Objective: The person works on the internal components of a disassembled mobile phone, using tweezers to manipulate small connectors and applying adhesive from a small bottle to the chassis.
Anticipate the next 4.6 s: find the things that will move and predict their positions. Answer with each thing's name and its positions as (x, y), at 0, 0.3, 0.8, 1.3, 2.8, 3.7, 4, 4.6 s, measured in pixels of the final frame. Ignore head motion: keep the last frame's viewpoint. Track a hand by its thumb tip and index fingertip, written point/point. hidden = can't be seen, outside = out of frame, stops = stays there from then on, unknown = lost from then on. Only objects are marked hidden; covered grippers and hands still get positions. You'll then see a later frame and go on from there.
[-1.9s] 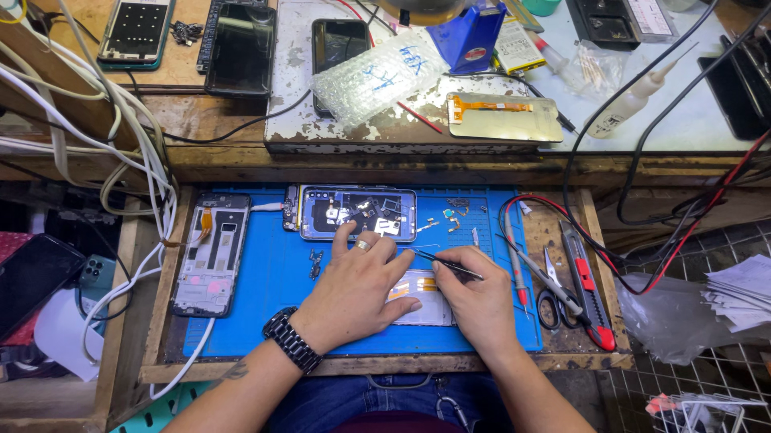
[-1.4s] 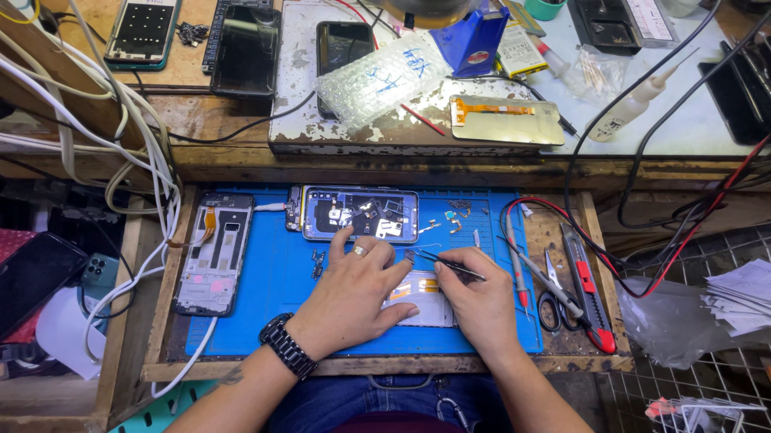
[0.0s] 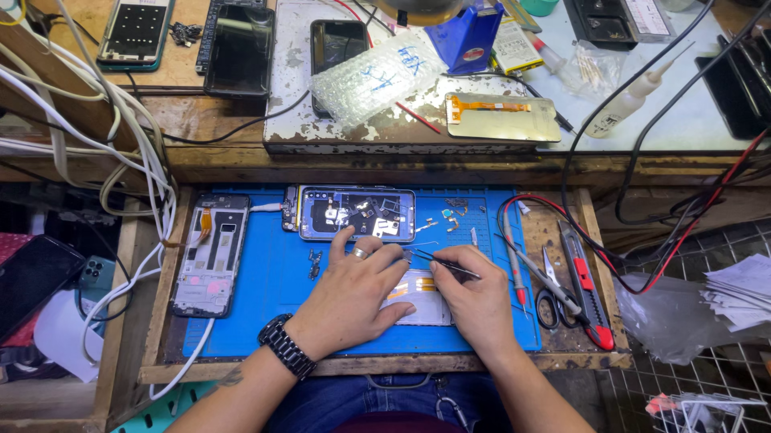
black tweezers: (448, 265) (448, 265) (449, 266) (449, 265) (472, 266) (474, 328) (450, 344) (422, 361)
left hand: (411, 311)/(405, 267) (411, 309)/(405, 271) (411, 296)/(416, 254) (413, 300)/(410, 273) (374, 325)/(368, 268) (370, 332)/(360, 265) (371, 332)/(360, 268) (369, 333)/(361, 271)
right hand: (433, 266)/(434, 258) (434, 266)/(434, 258) (434, 267)/(435, 258) (435, 267)/(435, 259) (457, 270)/(459, 257) (459, 322)/(470, 310) (435, 338)/(444, 325) (409, 357)/(413, 343)

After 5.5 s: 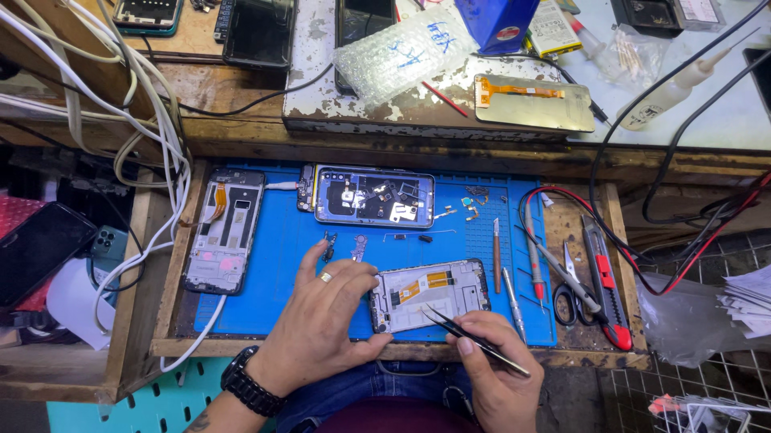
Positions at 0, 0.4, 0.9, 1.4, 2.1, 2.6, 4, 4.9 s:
black tweezers: (476, 340) (578, 338) (548, 339) (524, 320) stops
small needle-tip adhesive bottle: (664, 95) (664, 95) (664, 95) (664, 95) (566, 254) (392, 397) (387, 397) (385, 395)
left hand: (387, 336)/(373, 279) (383, 324)/(377, 267) (384, 321)/(377, 259) (380, 319)/(374, 262) (378, 319)/(374, 260) (375, 323)/(378, 265) stops
right hand: (464, 342)/(464, 326) (555, 332)/(560, 317) (529, 336)/(540, 303) (645, 196)/(666, 183) (567, 278)/(598, 229) (398, 416)/(387, 372) (395, 404)/(383, 377) (391, 400)/(380, 374)

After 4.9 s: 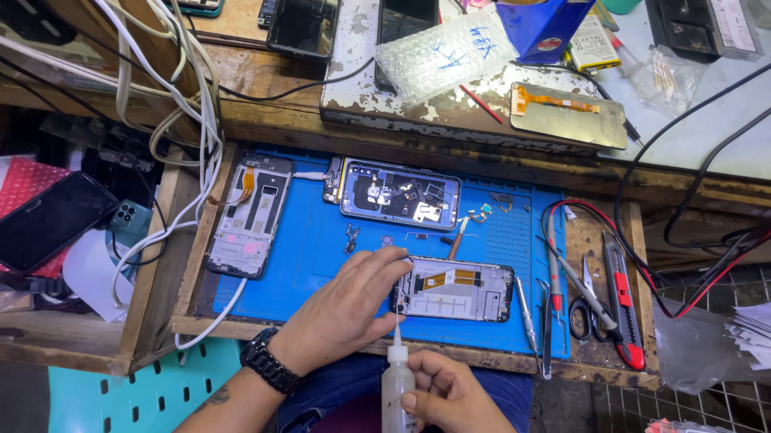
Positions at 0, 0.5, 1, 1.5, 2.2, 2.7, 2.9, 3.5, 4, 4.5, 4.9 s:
black tweezers: (547, 328) (547, 328) (547, 328) (547, 328) (547, 328) (547, 328) (547, 328) (547, 328) (541, 340) (526, 340) (592, 328)
small needle-tip adhesive bottle: (399, 392) (400, 394) (401, 395) (435, 379) (566, 215) (715, 137) (706, 122) stops
left hand: (398, 320)/(407, 264) (398, 322)/(407, 265) (398, 322)/(407, 266) (401, 320)/(406, 265) (401, 324)/(405, 264) (403, 323)/(405, 264) (405, 321)/(405, 262) (405, 337)/(412, 268) (402, 333)/(408, 270) (403, 335)/(409, 277) (403, 337)/(410, 279)
right hand: (403, 398)/(392, 370) (407, 400)/(395, 373) (407, 402)/(395, 372) (443, 394)/(444, 340) (554, 227)/(585, 205) (687, 161)/(735, 138) (682, 141)/(728, 122) (553, 330)/(568, 315) (521, 342)/(533, 314) (509, 335)/(512, 311) (588, 323)/(596, 308)

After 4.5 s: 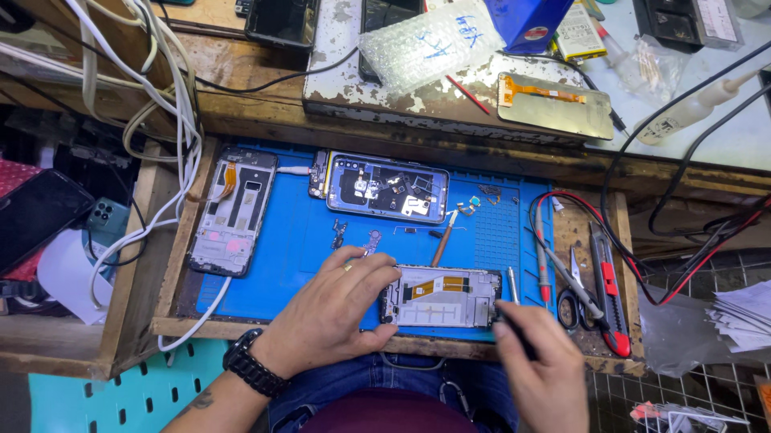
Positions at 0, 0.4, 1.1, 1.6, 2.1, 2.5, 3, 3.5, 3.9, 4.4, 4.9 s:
black tweezers: (516, 332) (580, 318) hidden hidden (573, 321) stops
brown-handled blade tool: (443, 241) (443, 241) (455, 240) (485, 234) (418, 290) (397, 273) (386, 262) (378, 263) (379, 261) (380, 262) (381, 270)
left hand: (392, 330)/(398, 272) (392, 332)/(398, 274) (396, 334)/(399, 274) (393, 329)/(395, 269) (393, 325)/(392, 251) (393, 324)/(389, 242) (391, 326)/(383, 236) (390, 325)/(373, 230) (391, 325)/(374, 231) (389, 325)/(377, 232) (393, 324)/(382, 231)
right hand: (498, 326)/(501, 303) (575, 313)/(583, 297) (460, 265)/(442, 250) (497, 244)/(496, 228) (423, 299)/(418, 283) (396, 288)/(392, 274) (386, 279)/(393, 270) (378, 273)/(386, 272) (375, 274)/(383, 274) (378, 272)/(385, 277) (385, 287)/(389, 277)

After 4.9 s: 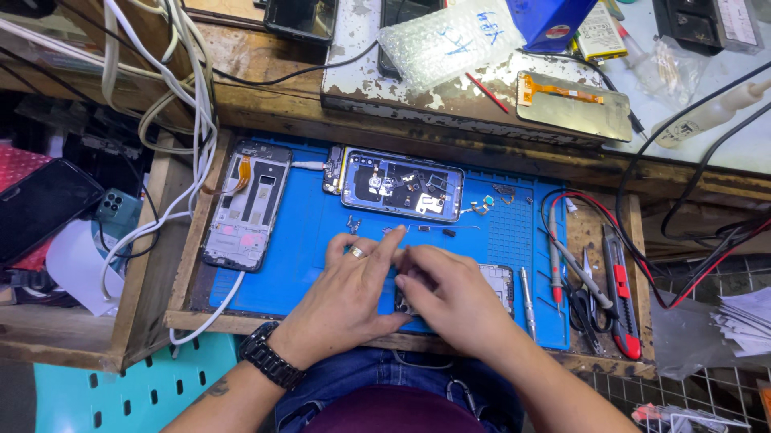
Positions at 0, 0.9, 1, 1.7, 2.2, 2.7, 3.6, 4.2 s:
silver phone chassis with orange flex cable: (454, 292) (459, 301) (460, 302) (469, 295) (462, 297) (456, 285) stops
brown-handled blade tool: (404, 265) (461, 371) (466, 367) (398, 318) (359, 293) (366, 284) (374, 290) (376, 293)
left hand: (408, 319)/(401, 227) (417, 345)/(411, 272) (415, 347)/(413, 275) (418, 341)/(430, 316) (344, 282)/(348, 280) (354, 280)/(353, 269) (376, 296)/(379, 286) (376, 294)/(380, 286)
right hand: (402, 282)/(405, 273) (445, 362)/(454, 348) (449, 357)/(458, 342) (414, 326)/(413, 293) (465, 337)/(461, 287) (458, 320)/(461, 272) stops

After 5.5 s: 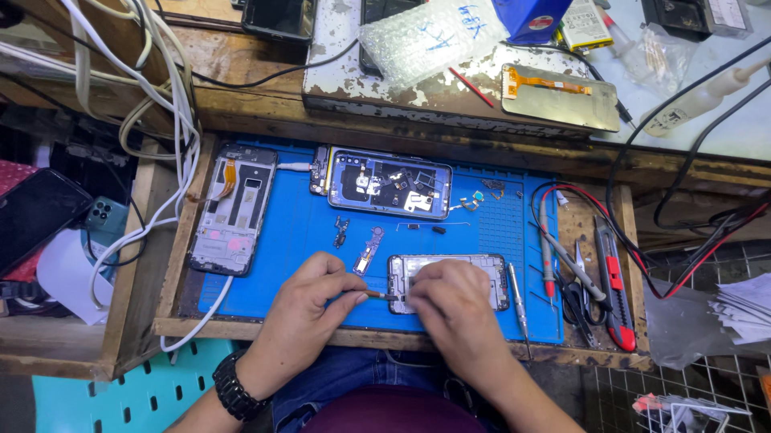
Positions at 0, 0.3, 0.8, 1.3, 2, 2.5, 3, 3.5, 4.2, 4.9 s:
brown-handled blade tool: (361, 291) (366, 290) (365, 289) (419, 267) (614, 372) hidden hidden hidden hidden hidden
left hand: (363, 298)/(364, 288) (359, 295)/(360, 282) (360, 295)/(361, 281) (396, 271)/(397, 262) (408, 317)/(413, 255) (408, 309)/(414, 245) (409, 307)/(414, 238) (410, 307)/(415, 251) (467, 279)/(460, 279) (456, 283)/(456, 271)
right hand: (412, 304)/(415, 296) (446, 252)/(445, 248) (460, 235)/(459, 228) (460, 308)/(454, 263) (628, 364)/(598, 354) unknown

